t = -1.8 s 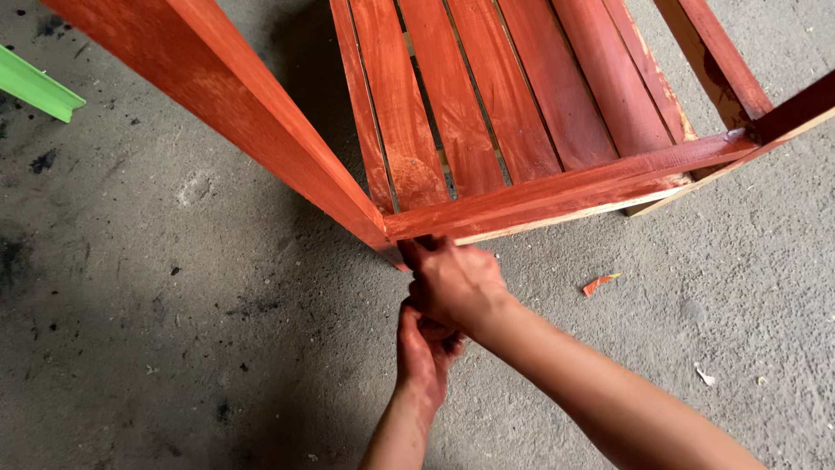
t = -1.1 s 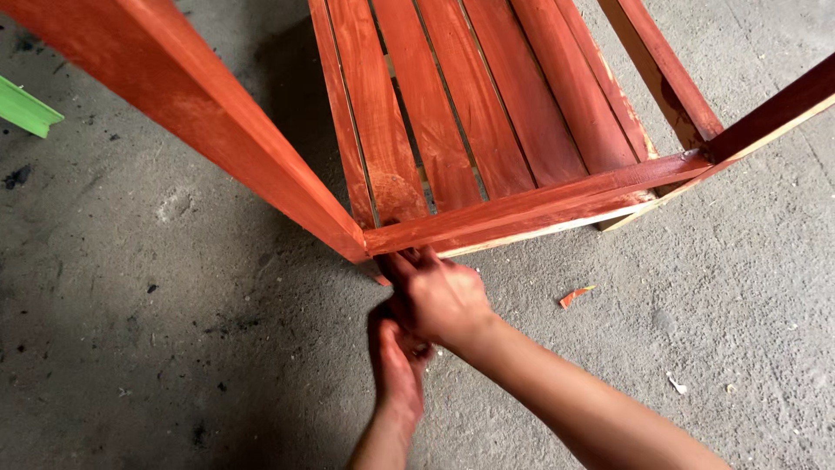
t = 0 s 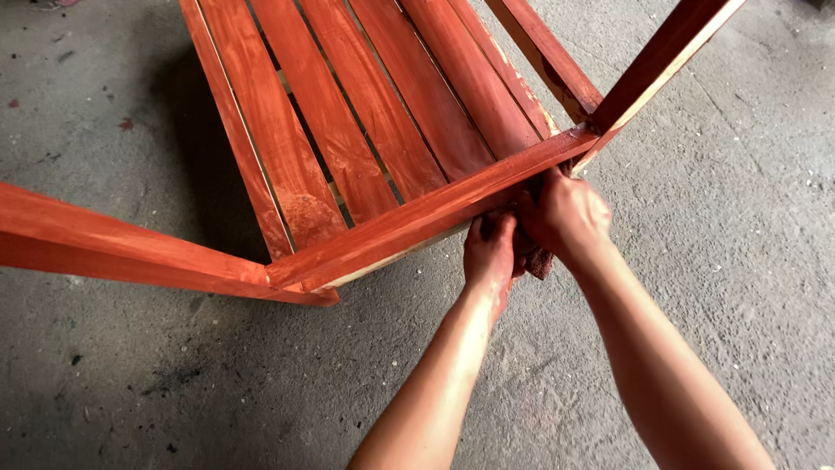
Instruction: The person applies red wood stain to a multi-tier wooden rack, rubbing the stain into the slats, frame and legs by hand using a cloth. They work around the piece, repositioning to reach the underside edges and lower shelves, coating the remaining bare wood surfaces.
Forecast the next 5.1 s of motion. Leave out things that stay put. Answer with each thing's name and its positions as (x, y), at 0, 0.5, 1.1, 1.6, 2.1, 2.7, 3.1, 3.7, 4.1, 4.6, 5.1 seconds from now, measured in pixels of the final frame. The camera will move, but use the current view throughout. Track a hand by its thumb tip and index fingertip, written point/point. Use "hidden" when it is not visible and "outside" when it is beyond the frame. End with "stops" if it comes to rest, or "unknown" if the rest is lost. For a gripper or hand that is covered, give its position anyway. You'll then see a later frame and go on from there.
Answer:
red-stained cloth rag: (531, 248) (547, 228) (553, 223) (537, 216) (536, 211) (544, 231) (524, 235) (528, 248) (462, 291) (480, 280) (476, 292)
left hand: (512, 221)/(509, 219) (548, 229)/(529, 231) (560, 232)/(542, 215) (538, 215)/(525, 203) (545, 215)/(532, 201) (544, 232)/(529, 227) (517, 245)/(505, 240) (516, 246)/(507, 235) (452, 294)/(435, 280) (444, 274)/(431, 260) (439, 266)/(441, 263)
right hand: (522, 197)/(540, 180) (558, 199)/(563, 165) (564, 192)/(560, 153) (546, 178)/(557, 162) (554, 178)/(568, 169) (560, 198)/(555, 180) (531, 206)/(533, 180) (528, 208)/(527, 178) (467, 244)/(459, 237) (514, 244)/(486, 223) (483, 331)/(467, 248)

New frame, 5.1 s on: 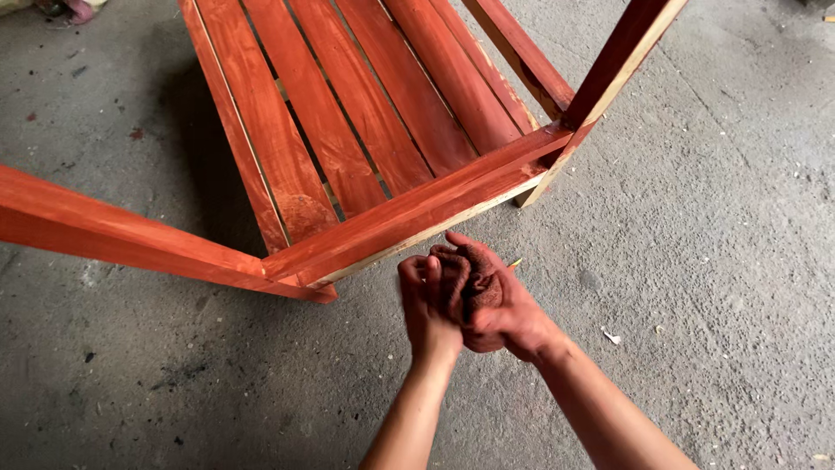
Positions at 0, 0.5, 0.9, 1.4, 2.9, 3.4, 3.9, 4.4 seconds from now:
red-stained cloth rag: (466, 285) (528, 203) (478, 231) (458, 250) (492, 223) (309, 317) (448, 241) (275, 315)
left hand: (431, 261)/(434, 260) (409, 299)/(399, 290) (381, 290)/(376, 283) (378, 296)/(372, 288) (342, 307)/(331, 299) (270, 331)/(254, 325) (277, 319)/(262, 314) (237, 342)/(219, 335)
right hand: (469, 319)/(455, 242) (543, 192)/(564, 183) (495, 214)/(511, 214) (472, 231)/(484, 226) (480, 216)/(507, 209) (314, 305)/(332, 287) (463, 227)/(489, 226) (288, 294)/(290, 294)

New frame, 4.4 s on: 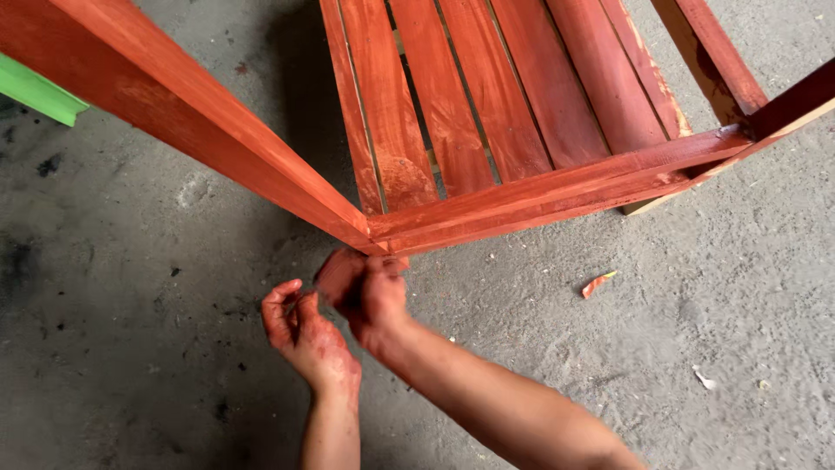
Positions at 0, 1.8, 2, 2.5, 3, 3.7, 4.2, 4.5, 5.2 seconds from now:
red-stained cloth rag: (347, 279) (432, 255) (409, 265) (614, 226) (537, 231) (616, 235) (757, 198) (747, 197) hidden
left hand: (311, 300)/(297, 290) (344, 274)/(333, 265) (333, 279)/(322, 271) (369, 276)/(358, 267) (402, 276)/(395, 270) (483, 278)/(477, 267) (477, 277)/(472, 267) (539, 259)/(537, 246) outside
right hand: (363, 261)/(364, 261) (447, 249)/(463, 221) (403, 263)/(400, 239) (613, 194)/(612, 184) (538, 248)/(534, 217) (619, 229)/(647, 225) (768, 185)/(814, 178) (748, 176)/(783, 175) unknown

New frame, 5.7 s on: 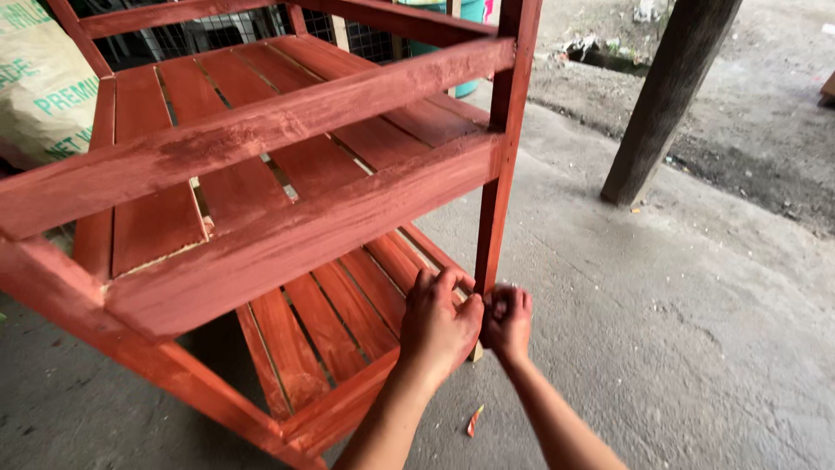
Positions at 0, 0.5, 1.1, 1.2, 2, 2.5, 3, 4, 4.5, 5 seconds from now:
red-stained cloth rag: (493, 317) outside (529, 159) (511, 234) (491, 363) (477, 363) (514, 364) (522, 377) (494, 428) (497, 436)
left hand: (476, 297)/(465, 285) (485, 222)/(473, 209) (479, 297)/(485, 281) (476, 308)/(482, 295) (469, 377)/(471, 363) (446, 418)/(447, 405) (453, 427)/(454, 416) (470, 399)/(475, 398) (461, 399)/(460, 403) (468, 413)/(491, 412)
right hand: (486, 293)/(498, 285) outside (522, 144)/(539, 142) (501, 219)/(517, 220) (495, 346)/(503, 335) (489, 344)/(500, 342) (523, 345)/(528, 339) (541, 351)/(514, 344) (497, 384)/(487, 396) (506, 389)/(493, 392)

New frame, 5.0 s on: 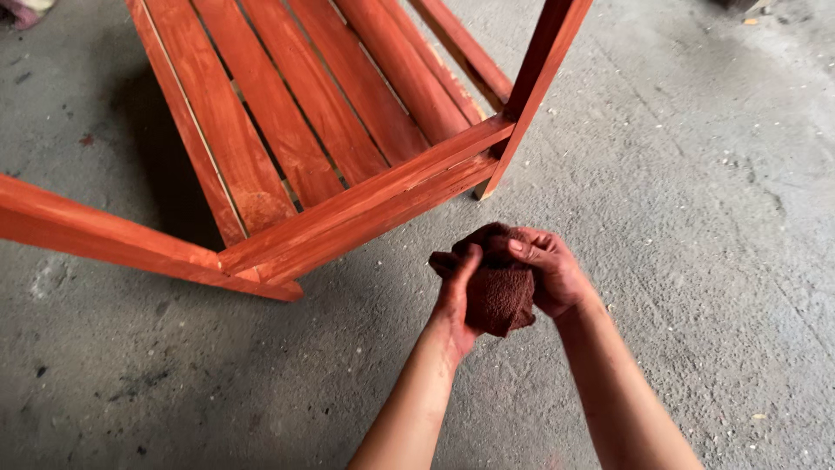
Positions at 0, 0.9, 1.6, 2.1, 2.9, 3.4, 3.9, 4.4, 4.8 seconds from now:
red-stained cloth rag: (496, 283) (481, 257) (477, 249) (475, 248) (475, 246) (479, 244) (477, 254) (464, 251) (466, 256)
left hand: (467, 256)/(493, 257) (485, 272)/(471, 243) (479, 256)/(479, 238) (478, 256)/(478, 240) (478, 255)/(475, 237) (480, 257)/(474, 235) (479, 280)/(477, 250) (466, 266)/(461, 236) (469, 271)/(470, 244)
right hand: (520, 237)/(502, 238) (503, 231)/(494, 215) (492, 211)/(483, 206) (490, 215)/(484, 201) (491, 208)/(479, 200) (489, 206)/(480, 197) (487, 211)/(493, 181) (475, 207)/(476, 184) (484, 220)/(475, 201)

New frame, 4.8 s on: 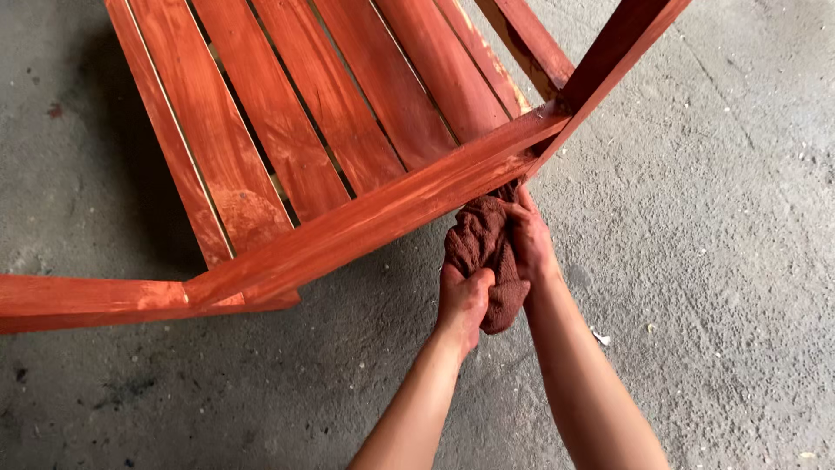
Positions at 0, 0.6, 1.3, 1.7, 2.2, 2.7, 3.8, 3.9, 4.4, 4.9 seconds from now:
red-stained cloth rag: (487, 255) (487, 250) (510, 267) (478, 246) (483, 248) (493, 259) (524, 249) (533, 261) (490, 239) (508, 264)
left hand: (491, 278)/(492, 244) (495, 267)/(492, 234) (514, 287)/(515, 247) (483, 252)/(482, 222) (488, 257)/(482, 227) (493, 264)/(495, 239) (527, 281)/(526, 233) (533, 292)/(533, 240) (493, 253)/(483, 212) (501, 281)/(505, 247)
right hand: (508, 213)/(498, 190) (503, 203)/(501, 185) (518, 214)/(504, 200) (492, 193)/(483, 192) (491, 202)/(491, 195) (499, 207)/(493, 208) (549, 199)/(520, 190) (556, 212)/(529, 199) (506, 184)/(494, 184) (528, 216)/(507, 205)

